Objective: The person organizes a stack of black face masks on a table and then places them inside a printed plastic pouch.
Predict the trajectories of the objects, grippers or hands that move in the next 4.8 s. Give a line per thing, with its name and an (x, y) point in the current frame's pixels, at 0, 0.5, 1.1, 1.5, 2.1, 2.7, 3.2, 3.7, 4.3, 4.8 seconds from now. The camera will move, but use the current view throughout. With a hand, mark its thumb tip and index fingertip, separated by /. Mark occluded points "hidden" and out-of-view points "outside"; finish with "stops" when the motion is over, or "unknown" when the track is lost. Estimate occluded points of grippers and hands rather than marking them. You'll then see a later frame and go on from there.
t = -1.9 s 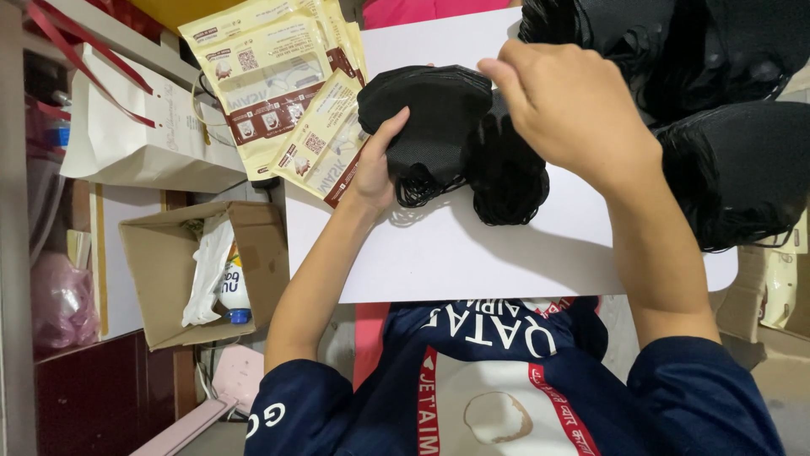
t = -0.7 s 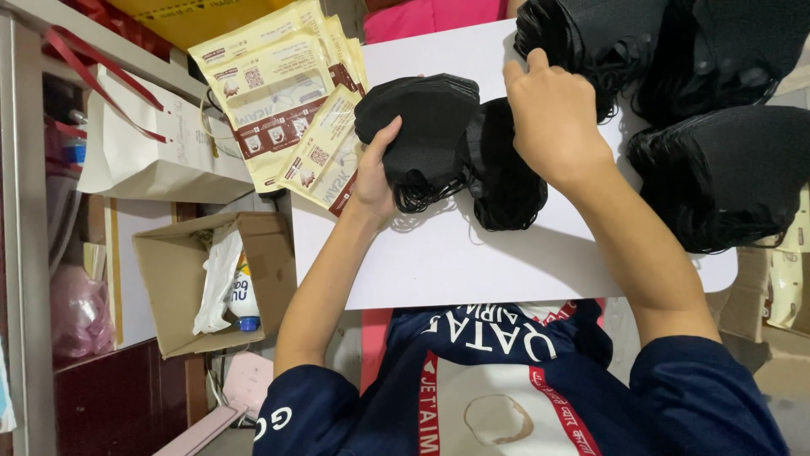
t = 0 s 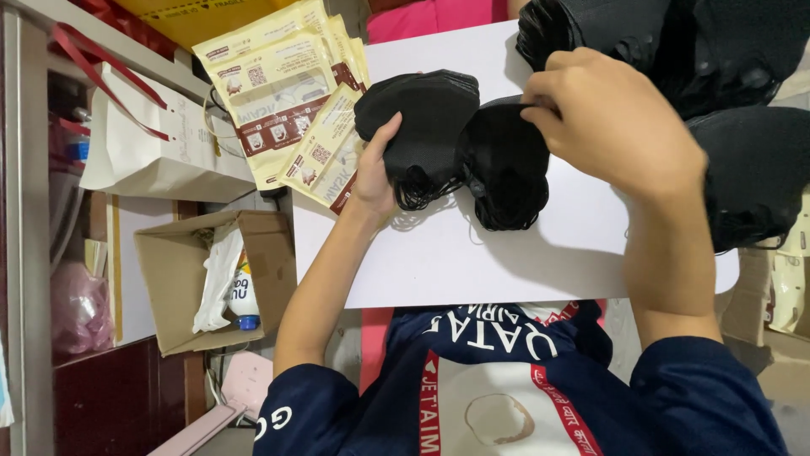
stack of black face masks: (419, 132) (406, 115) (424, 137) (427, 137) (425, 136) (425, 135) (408, 147) (412, 151) (403, 147) (404, 150)
single black face mask: (504, 148) (429, 141) (428, 147) hidden hidden hidden hidden hidden hidden hidden
single black face mask: hidden (509, 191) (509, 191) (509, 191) (509, 191) (509, 191) (509, 191) (509, 191) (496, 149) (501, 154)
left hand: (395, 121)/(411, 106) (405, 124)/(435, 116) (406, 140)/(434, 127) (366, 127)/(415, 103) (403, 125)/(430, 114) (399, 122)/(425, 108) (370, 135)/(393, 120) (370, 136)/(395, 122) (371, 131)/(399, 108) (368, 138)/(394, 121)
right hand: (533, 107)/(537, 103) (456, 132)/(466, 121) (453, 106)/(472, 99) (459, 103)/(477, 97) (469, 107)/(507, 104) (469, 106)/(506, 96) (507, 145)/(512, 118) (522, 143)/(518, 92) (521, 139)/(521, 85) (529, 129)/(527, 88)

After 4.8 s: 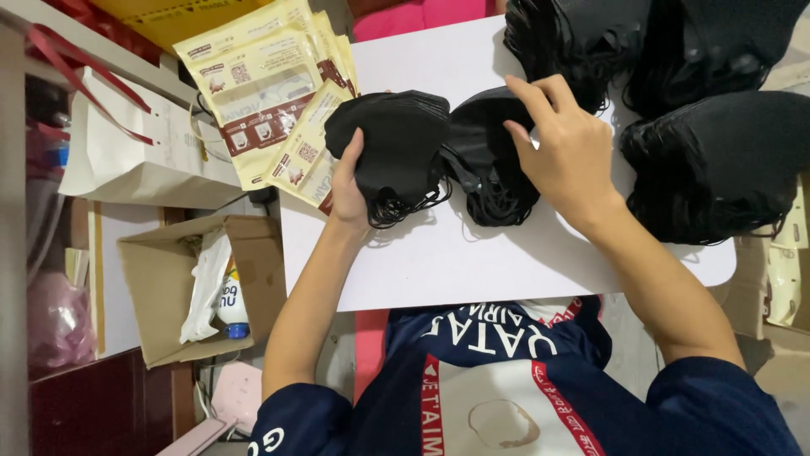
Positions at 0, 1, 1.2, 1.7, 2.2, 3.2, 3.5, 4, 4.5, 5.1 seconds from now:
stack of black face masks: (394, 148) (393, 123) (395, 135) (407, 157) (411, 160) (438, 231) (439, 247) (454, 247) (483, 224) (489, 209)
single black face mask: (489, 146) (427, 189) (408, 173) (407, 167) hidden hidden hidden hidden hidden hidden
left hand: (356, 136)/(382, 119) (369, 128)/(407, 121) (371, 122)/(414, 122) (338, 142)/(397, 118) (387, 157)/(397, 135) (460, 254)/(441, 213) (441, 251)/(436, 229) (442, 257)/(425, 240) (473, 250)/(471, 220) (486, 199)/(510, 158)
right hand: (518, 123)/(514, 80) (476, 170)/(468, 157) (441, 148)/(448, 139) (446, 140)/(465, 134) (453, 144)/(474, 131) (462, 239)/(451, 208) (440, 262)/(443, 195) (475, 251)/(469, 225) (523, 222)/(510, 198) (535, 209)/(506, 186)

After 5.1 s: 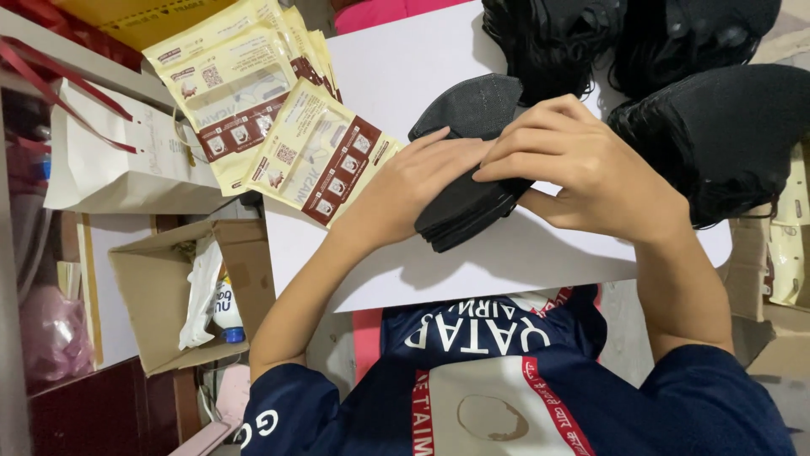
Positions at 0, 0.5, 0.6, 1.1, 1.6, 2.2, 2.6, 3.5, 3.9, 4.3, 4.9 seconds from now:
stack of black face masks: (471, 203) (451, 165) (446, 142) (421, 151) (407, 157) (414, 158) (413, 148) (413, 140) stops
left hand: (468, 192)/(490, 149) (456, 159)/(463, 115) (449, 144)/(451, 108) (433, 135)/(420, 106) (419, 139)/(410, 117) (429, 142)/(407, 117) (435, 138)/(414, 119) (423, 136)/(415, 130) (437, 144)/(422, 125) stops
right hand: (518, 199)/(486, 178) (493, 149)/(460, 108) (480, 132)/(492, 68) (553, 322)/(500, 318) (505, 300)/(545, 300) (472, 125)/(474, 177) (469, 207)/(468, 195) (457, 195)/(434, 168) (441, 189)/(416, 158) (444, 190)/(415, 162) (441, 190)/(418, 167)

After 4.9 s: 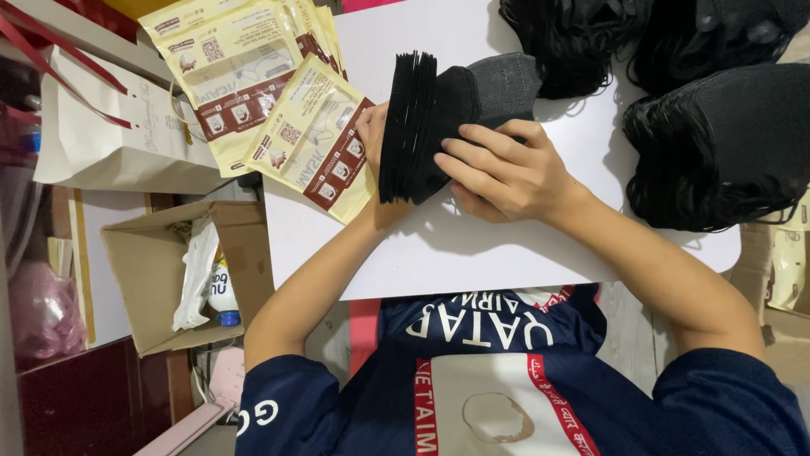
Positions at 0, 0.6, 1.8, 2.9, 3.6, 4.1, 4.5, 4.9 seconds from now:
left hand: (453, 132)/(433, 116) (453, 129)/(428, 115) (445, 136)/(431, 113) (436, 122)/(425, 94) (438, 126)/(425, 97) stops
right hand: (453, 181)/(431, 156) (451, 184)/(434, 159) (443, 188)/(421, 161) (438, 178)/(414, 159) (438, 173)/(416, 153) (443, 176)/(439, 162) (439, 175)/(414, 156) (444, 178)/(422, 156)

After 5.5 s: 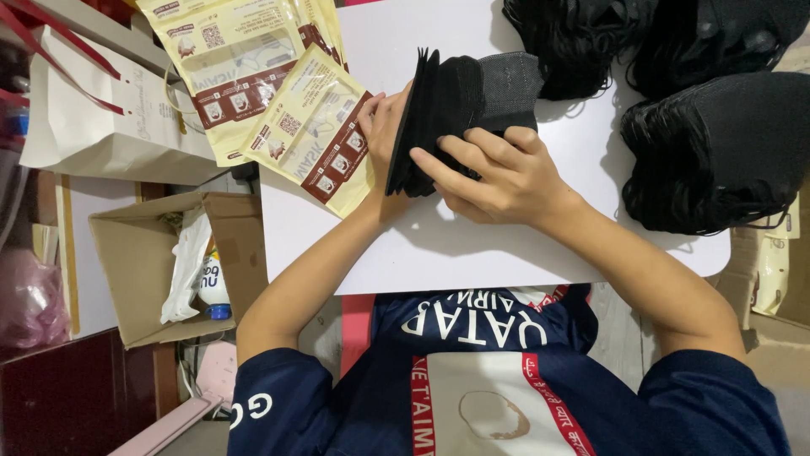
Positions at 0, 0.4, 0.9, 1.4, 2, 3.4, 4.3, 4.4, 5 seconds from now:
stack of black face masks: (433, 123) (436, 122) (432, 135) (442, 186) (459, 188) (433, 220) stops
single black face mask: (510, 91) (510, 91) (510, 91) (510, 91) (510, 91) (488, 119) (532, 142) (513, 173) (430, 232)
left hand: (440, 119)/(431, 89) (442, 121)/(428, 84) (449, 142)/(441, 99) (446, 199)/(495, 200) (459, 192)/(459, 157) (407, 211)/(427, 197) (406, 210)/(425, 195) (408, 210)/(426, 194) (386, 226)/(413, 204)
right hand: (439, 173)/(417, 149) (441, 172)/(431, 154) (441, 195)/(495, 79) (496, 283)/(501, 73) (471, 181)/(478, 131) (514, 130)/(521, 38) (605, 122)/(603, 113) (593, 145)/(600, 133) (446, 186)/(456, 187)

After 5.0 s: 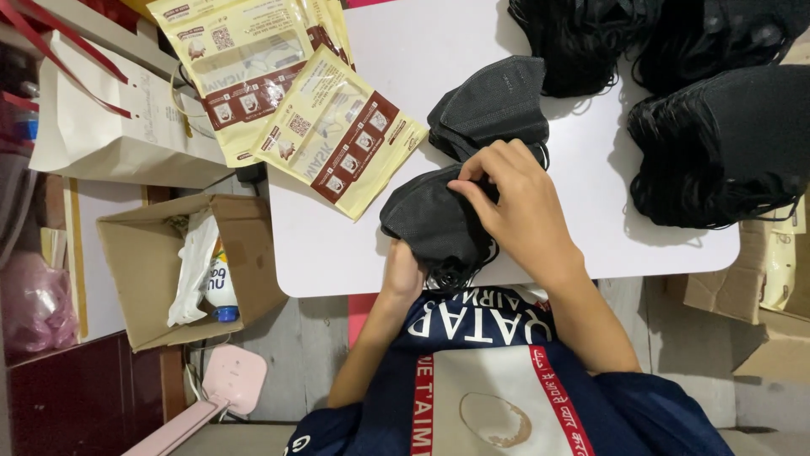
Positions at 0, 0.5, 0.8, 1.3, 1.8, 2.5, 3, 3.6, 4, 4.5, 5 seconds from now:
single black face mask: (494, 109) (494, 109) (494, 109) (494, 109) (494, 109) (483, 124) (512, 115) (440, 241) (443, 238) hidden hidden
left hand: (391, 224)/(417, 201) (374, 233)/(413, 199) (413, 227)/(418, 206) (406, 220)/(419, 199) (409, 219)/(426, 203) (408, 216)/(429, 203) (410, 215)/(426, 197) (420, 223)/(422, 201) (409, 230)/(419, 201) (406, 233)/(417, 206) (399, 225)/(420, 201)
right hand: (453, 183)/(463, 183) (455, 187)/(462, 186) (455, 186)/(461, 181) (468, 200)/(474, 166) (519, 112)/(519, 85) (516, 117)/(521, 56) (546, 106)/(552, 96) (459, 199)/(465, 185) (466, 204)/(475, 181) (465, 205)/(477, 174) (478, 203)/(484, 168)

